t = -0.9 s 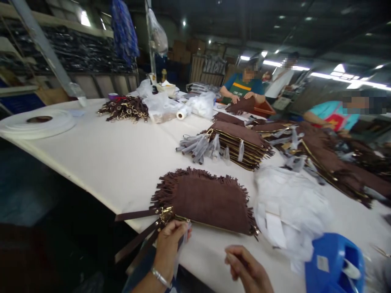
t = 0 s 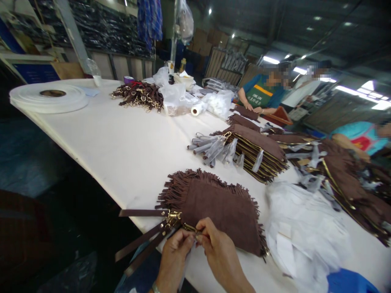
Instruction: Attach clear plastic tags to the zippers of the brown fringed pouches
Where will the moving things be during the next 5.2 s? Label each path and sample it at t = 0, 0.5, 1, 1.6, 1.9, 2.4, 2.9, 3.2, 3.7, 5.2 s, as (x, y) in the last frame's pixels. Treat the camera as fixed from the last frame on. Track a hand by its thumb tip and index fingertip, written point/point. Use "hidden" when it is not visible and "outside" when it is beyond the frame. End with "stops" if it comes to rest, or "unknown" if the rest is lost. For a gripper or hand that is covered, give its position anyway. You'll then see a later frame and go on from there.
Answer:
small clear plastic sleeve: (189, 254) (188, 256) (191, 256) (194, 254) (195, 253) (197, 254) (200, 263) stops
left hand: (195, 236)/(197, 242) (196, 232)/(197, 240) (196, 234)/(196, 238) (198, 235)/(197, 239) (197, 237)/(195, 240) (198, 238)/(196, 240) (197, 243)/(198, 244) (199, 245)/(202, 245) (199, 242)/(208, 241) (204, 246)/(207, 246)
right hand: (205, 237)/(198, 233) (205, 237)/(201, 230) (206, 237)/(204, 237) (200, 249)/(199, 239) (200, 246)/(200, 240) (198, 247)/(199, 240) (202, 249)/(201, 241) stops

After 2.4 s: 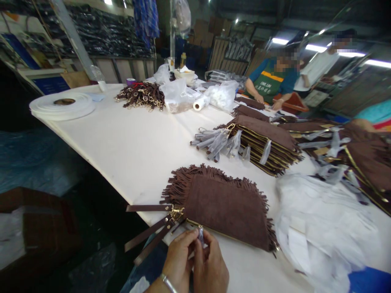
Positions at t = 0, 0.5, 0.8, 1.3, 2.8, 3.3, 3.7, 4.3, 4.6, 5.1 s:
small clear plastic sleeve: (199, 247) (202, 255) (205, 255) (203, 254) (205, 256) (203, 261) (199, 261) (202, 255) (200, 260) (195, 261)
left hand: (199, 231)/(199, 234) (199, 236)/(201, 237) (201, 238)/(205, 238) (201, 236)/(210, 234) (207, 239)/(209, 239) (203, 235)/(206, 235) (206, 236)/(206, 241) (207, 239)/(207, 234) (199, 242)/(201, 236) (205, 243)/(206, 244)

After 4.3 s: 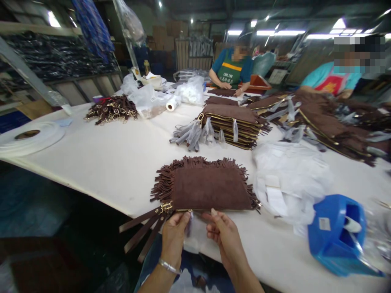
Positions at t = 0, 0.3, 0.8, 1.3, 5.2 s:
small clear plastic sleeve: (190, 227) (189, 232) (185, 234) (186, 235) (186, 223)
left hand: (191, 212)/(193, 211) (184, 217)/(188, 213) stops
right hand: (214, 211)/(212, 215) (196, 222)/(196, 224) (183, 247)/(187, 247) (187, 251)/(188, 260) (286, 211)/(282, 214)

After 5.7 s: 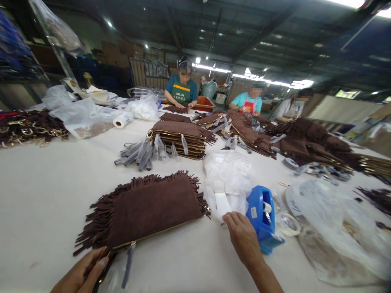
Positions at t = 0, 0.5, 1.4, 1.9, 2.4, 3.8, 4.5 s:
long clear plastic sleeve: (223, 206) (227, 218) outside outside outside outside outside
right hand: (229, 223)/(223, 221) (234, 242)/(225, 238) (145, 268)/(147, 268) outside/(100, 286) outside outside outside/(93, 275)

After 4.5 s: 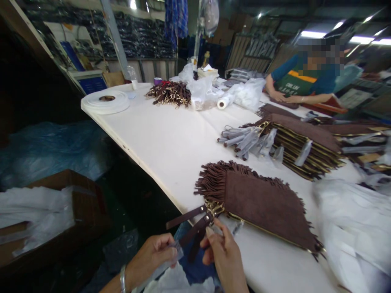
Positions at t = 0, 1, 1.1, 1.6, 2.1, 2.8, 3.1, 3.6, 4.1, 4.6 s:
long clear plastic sleeve: (162, 265) (188, 250) (192, 249) (203, 249) (207, 247) (207, 246) (208, 245) (210, 247) (215, 246) (206, 253)
left hand: (178, 252)/(176, 257) (200, 234)/(198, 241) (204, 232)/(202, 240) (217, 226)/(217, 231) (223, 219)/(225, 233) (219, 218)/(219, 220) (216, 217)/(215, 219) (217, 220)/(215, 221) (217, 224)/(222, 223) (220, 222)/(215, 224)
right hand: (209, 229)/(213, 220) (223, 216)/(220, 225) (224, 217)/(220, 226) (225, 217)/(221, 227) (229, 219)/(222, 228) (225, 223)/(221, 229) (225, 223)/(221, 228) (224, 225)/(221, 226) (223, 232)/(218, 225) (224, 233)/(218, 227)

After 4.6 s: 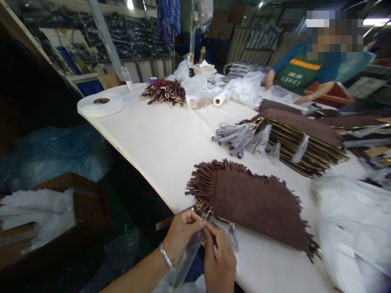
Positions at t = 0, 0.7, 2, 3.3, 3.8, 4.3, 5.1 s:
long clear plastic sleeve: (189, 255) (192, 249) (190, 270) (203, 269) (203, 271) (203, 269) (197, 277)
left hand: (206, 224)/(202, 225) (201, 224)/(204, 226) (208, 231)/(204, 228) (212, 233)/(206, 232) (213, 234)/(206, 233) (214, 232)/(207, 231) (214, 237)/(206, 233)
right hand: (209, 234)/(205, 228) (206, 229)/(205, 228) (196, 279)/(192, 263) outside outside unknown

